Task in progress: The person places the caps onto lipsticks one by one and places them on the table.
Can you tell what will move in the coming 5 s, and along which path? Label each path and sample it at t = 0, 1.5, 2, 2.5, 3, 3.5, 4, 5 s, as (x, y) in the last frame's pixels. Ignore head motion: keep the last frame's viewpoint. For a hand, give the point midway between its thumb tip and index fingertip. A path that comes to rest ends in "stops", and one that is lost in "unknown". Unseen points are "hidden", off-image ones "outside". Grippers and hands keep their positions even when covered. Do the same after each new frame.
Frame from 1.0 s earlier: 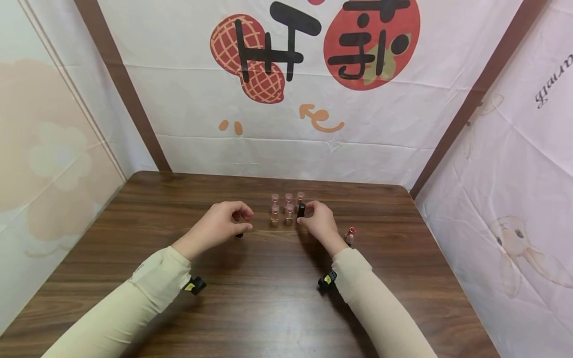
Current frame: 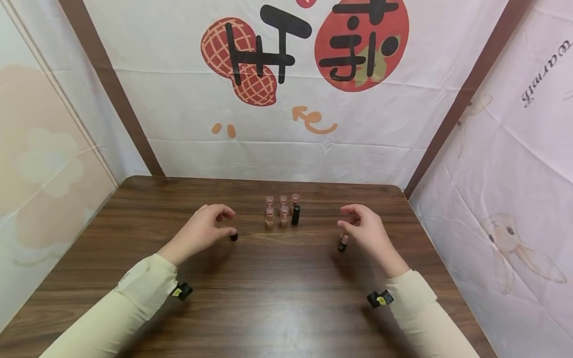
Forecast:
clear pink lipstick cap: hidden (220, 224) (221, 220) (229, 215) (238, 210) (246, 211) (256, 207) (263, 209)
red lipstick with rose-gold base: (345, 237) (346, 236) (344, 235) (348, 215) (326, 216) (302, 221) (274, 224) (269, 222)
left hand: (225, 223) (213, 224) (214, 220) (222, 216) (232, 212) (241, 213) (250, 208) (255, 214)
right hand: (328, 217) (334, 235) (332, 238) (334, 222) (311, 221) (288, 227) (262, 231) (254, 226)

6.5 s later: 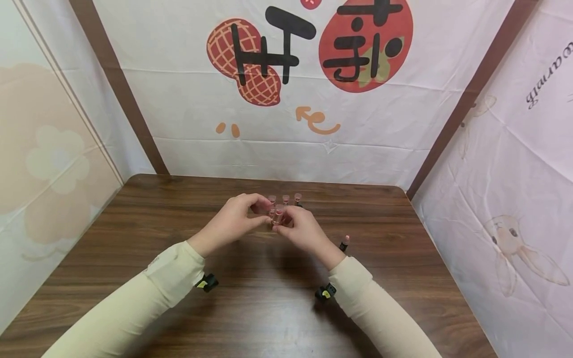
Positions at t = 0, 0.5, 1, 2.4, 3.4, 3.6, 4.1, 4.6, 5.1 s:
black and clear pink lipstick cap: (236, 234) (236, 234) (236, 234) (236, 234) (237, 232) (240, 226) (251, 214) (257, 211) (266, 209)
pink lipstick with black base: (344, 245) (344, 245) (344, 245) (344, 245) (344, 245) (344, 245) (343, 244) (341, 243) (319, 226)
left hand: (259, 214) (242, 216) (235, 217) (228, 226) (227, 229) (230, 223) (240, 213) (247, 210) (254, 206)
right hand: (263, 225) (267, 228) (267, 235) (302, 218) (335, 228) (335, 232) (334, 243) (328, 244) (306, 232)

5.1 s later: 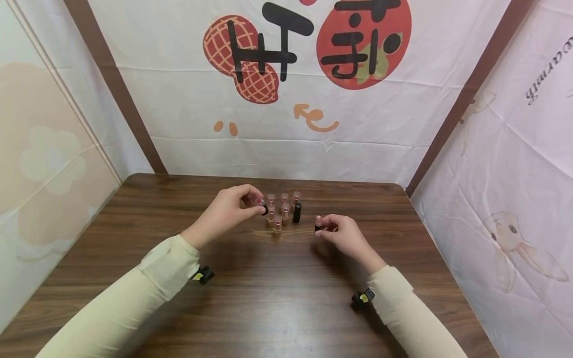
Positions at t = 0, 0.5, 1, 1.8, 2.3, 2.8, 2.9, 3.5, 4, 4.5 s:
black and clear pink lipstick cap: (263, 208) (268, 203) (276, 204) (278, 206) (285, 207) (291, 209) (292, 209) (290, 218) stops
pink lipstick with black base: (318, 225) (291, 220) (279, 220) (278, 216) (286, 214) (292, 215) (293, 215) (291, 226) stops
left hand: (252, 205) (258, 201) (266, 202) (268, 205) (271, 208) (257, 210) (254, 211) (242, 213) (238, 217) (240, 221)
right hand: (305, 231) (279, 226) (265, 224) (263, 220) (271, 218) (280, 218) (281, 219) (280, 226) (280, 229) (286, 229)

